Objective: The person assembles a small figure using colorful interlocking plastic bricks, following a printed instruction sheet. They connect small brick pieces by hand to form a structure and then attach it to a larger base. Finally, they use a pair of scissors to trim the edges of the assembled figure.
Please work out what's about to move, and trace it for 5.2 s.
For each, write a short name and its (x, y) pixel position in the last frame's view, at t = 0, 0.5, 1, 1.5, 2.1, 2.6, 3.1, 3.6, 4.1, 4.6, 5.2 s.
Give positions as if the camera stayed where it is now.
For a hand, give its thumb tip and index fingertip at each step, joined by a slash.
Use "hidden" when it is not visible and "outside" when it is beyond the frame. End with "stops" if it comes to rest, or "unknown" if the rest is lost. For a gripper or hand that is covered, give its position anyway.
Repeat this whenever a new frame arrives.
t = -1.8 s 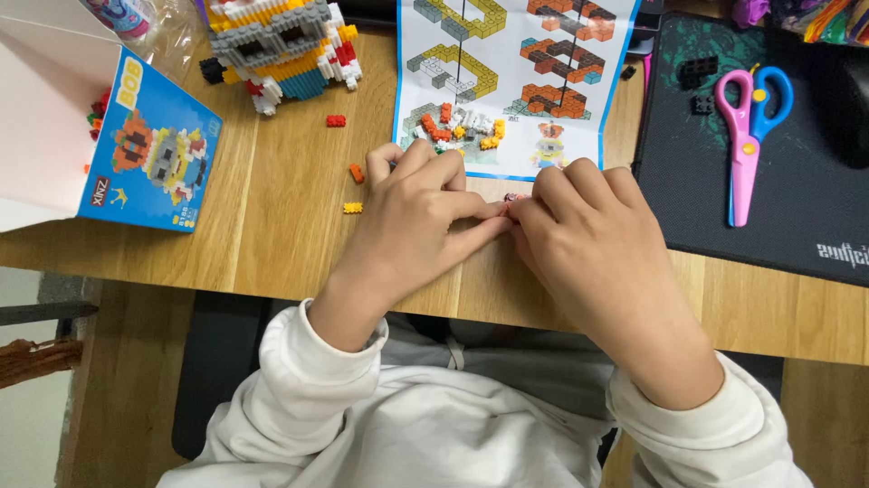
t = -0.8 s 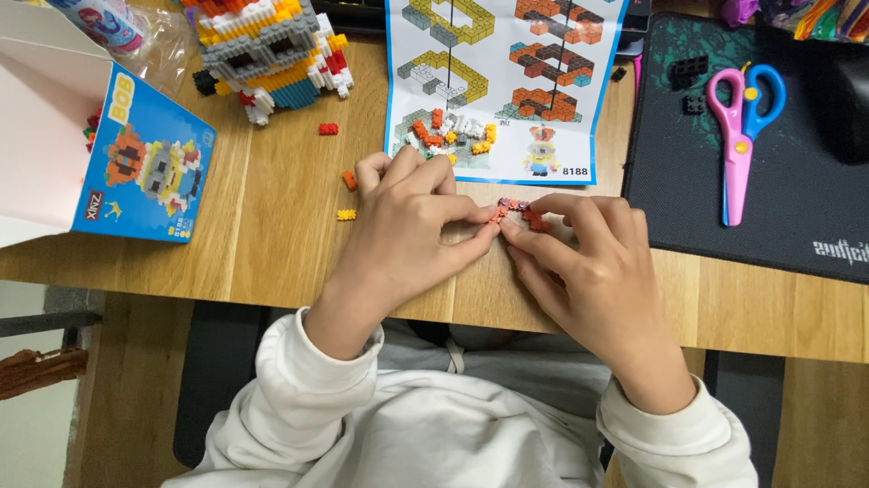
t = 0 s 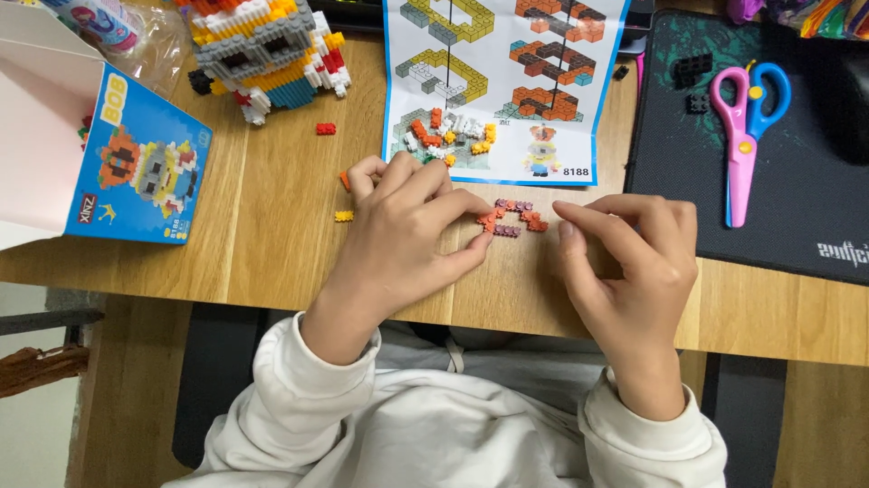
left hand: (489, 228)/(483, 219) (490, 228)/(479, 218) (463, 234)/(448, 187) (376, 239)/(361, 208) (378, 229)/(368, 211) (373, 222)/(374, 208) stops
right hand: (572, 215)/(560, 205) (571, 215)/(560, 205) (592, 218)/(567, 200) (564, 224)/(548, 216) (599, 220)/(569, 211) stops

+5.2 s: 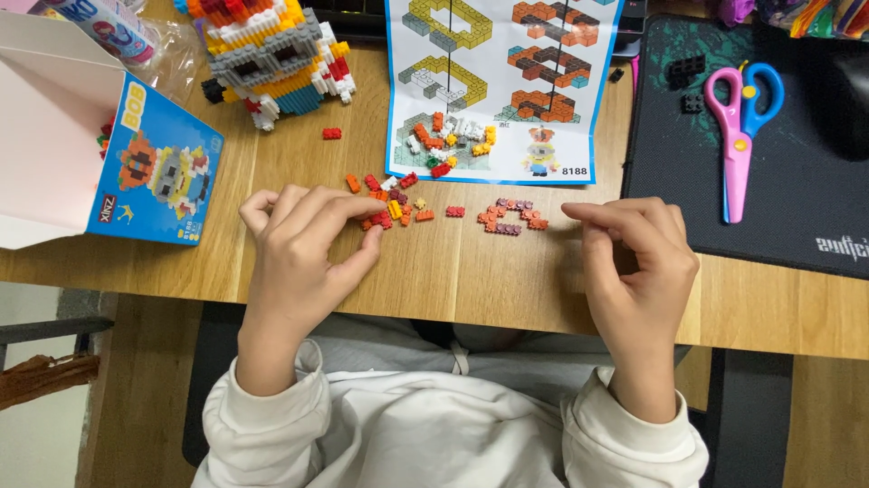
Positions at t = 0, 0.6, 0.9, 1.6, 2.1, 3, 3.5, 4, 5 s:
orange and maroon brick ring assembly: (515, 216) (515, 216) (515, 216) (515, 216) (515, 216) (525, 203) (517, 162) (515, 155) (515, 152)
left hand: (376, 224)/(382, 213) (375, 220)/(379, 211) (413, 220)/(416, 211) (529, 232)/(509, 159) (504, 215)/(483, 171) (517, 197)/(506, 161) (501, 156)/(496, 123) (500, 149)/(500, 116) (508, 150)/(507, 111)
right hand: (597, 219)/(570, 211) (596, 218)/(568, 208) (592, 219)/(567, 209) (622, 56)/(603, 54) (612, 92)/(597, 90) (593, 103)/(607, 98) (604, 96)/(616, 75) (611, 97)/(622, 59) (547, 174)/(552, 112)

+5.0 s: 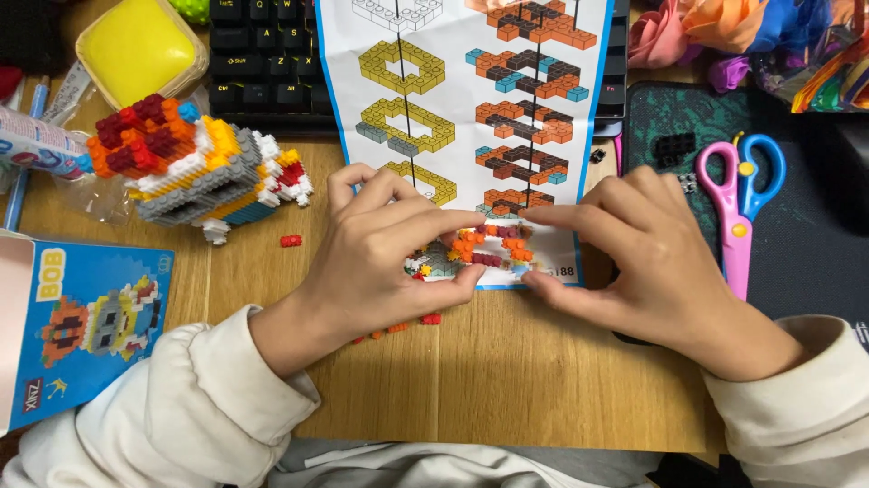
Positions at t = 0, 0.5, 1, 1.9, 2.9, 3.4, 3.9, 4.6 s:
orange and maroon brick ring assembly: (493, 245) (500, 251) (513, 243) stops
right hand: (529, 278)/(529, 212) (530, 273)/(516, 231) (537, 266)/(528, 221) stops

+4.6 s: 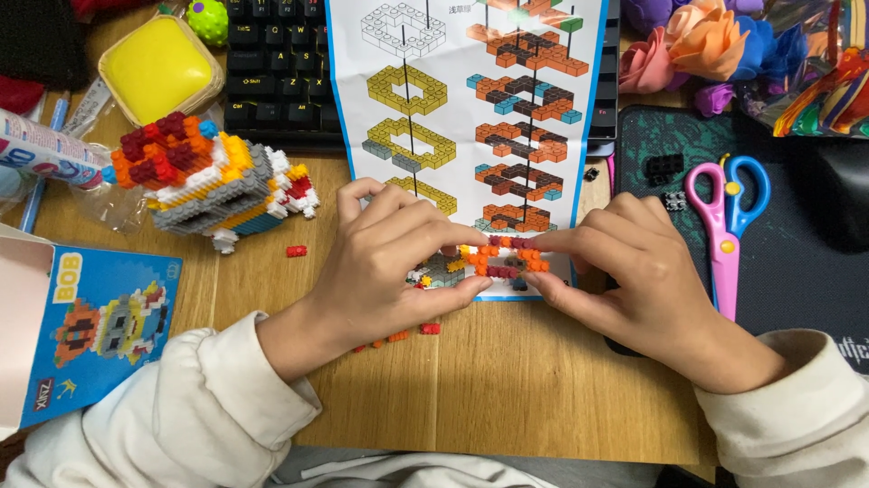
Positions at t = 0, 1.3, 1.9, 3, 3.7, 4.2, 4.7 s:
orange and maroon brick ring assembly: (509, 256) (521, 271) (518, 267) (533, 295) (527, 312) (502, 309) (523, 316)
small orange and maroon brick section: hidden hidden hidden (498, 351) (476, 353) stops
left hand: (492, 273)/(478, 243) (498, 276)/(496, 260) (500, 274)/(497, 259) (504, 353)/(491, 346) (363, 340)/(362, 329) (356, 322)/(355, 324) (381, 315)/(372, 321)
right hand: (531, 276)/(523, 237) (521, 277)/(514, 257) (522, 276)/(516, 262) (522, 288)/(509, 279) (517, 305)/(505, 296) (515, 322)/(499, 300) (518, 328)/(509, 310)

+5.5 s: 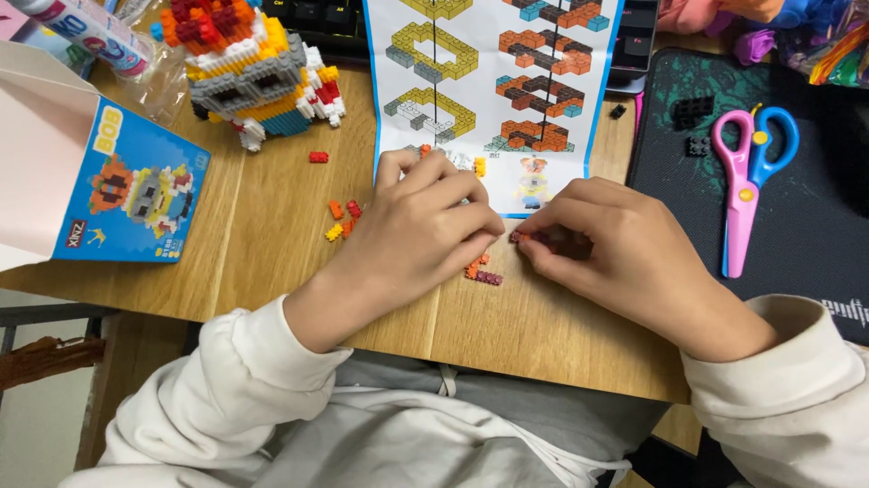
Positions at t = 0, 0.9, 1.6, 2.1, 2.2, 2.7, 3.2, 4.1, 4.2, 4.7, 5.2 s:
orange and maroon brick ring assembly: (524, 237) (506, 234) (507, 234) (507, 234) (506, 234) (507, 234) (506, 234) (491, 246) stops
left hand: (496, 224)/(492, 230) (499, 231)/(498, 230) (499, 235)/(499, 229) (498, 235)/(498, 229) (498, 235)/(498, 229) (500, 237)/(498, 228) (501, 237)/(499, 228) (475, 264)/(462, 248) stops
right hand: (527, 247)/(523, 237) (514, 241)/(513, 227) (514, 242)/(516, 228) (513, 244)/(513, 227) (513, 243)/(515, 229) (513, 242)/(512, 227) (511, 240)/(513, 225) (498, 254)/(494, 241) stops

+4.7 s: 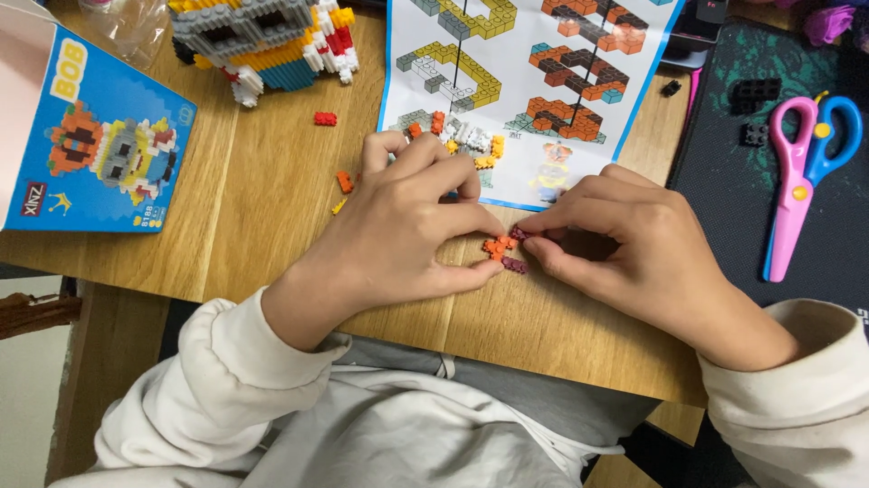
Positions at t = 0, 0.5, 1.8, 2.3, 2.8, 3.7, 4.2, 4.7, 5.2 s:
orange and maroon brick ring assembly: (520, 235) (519, 233) (520, 234) (518, 238) (513, 250) (537, 253) (528, 252) (511, 247) (516, 241)
left hand: (505, 253)/(496, 236) (507, 252)/(497, 235) (505, 251)/(499, 235) (508, 255)/(501, 236) (512, 257)/(501, 237) (515, 272)/(498, 226) (509, 285)/(511, 242) (498, 259)/(504, 232) (474, 255)/(475, 227)
right hand: (527, 245)/(523, 229) (526, 243)/(522, 231) (527, 242)/(520, 229) (529, 245)/(547, 249) (539, 259)/(517, 231) (592, 293)/(592, 251) (554, 270)/(553, 233) (539, 262)/(538, 228) (549, 258)/(562, 217)

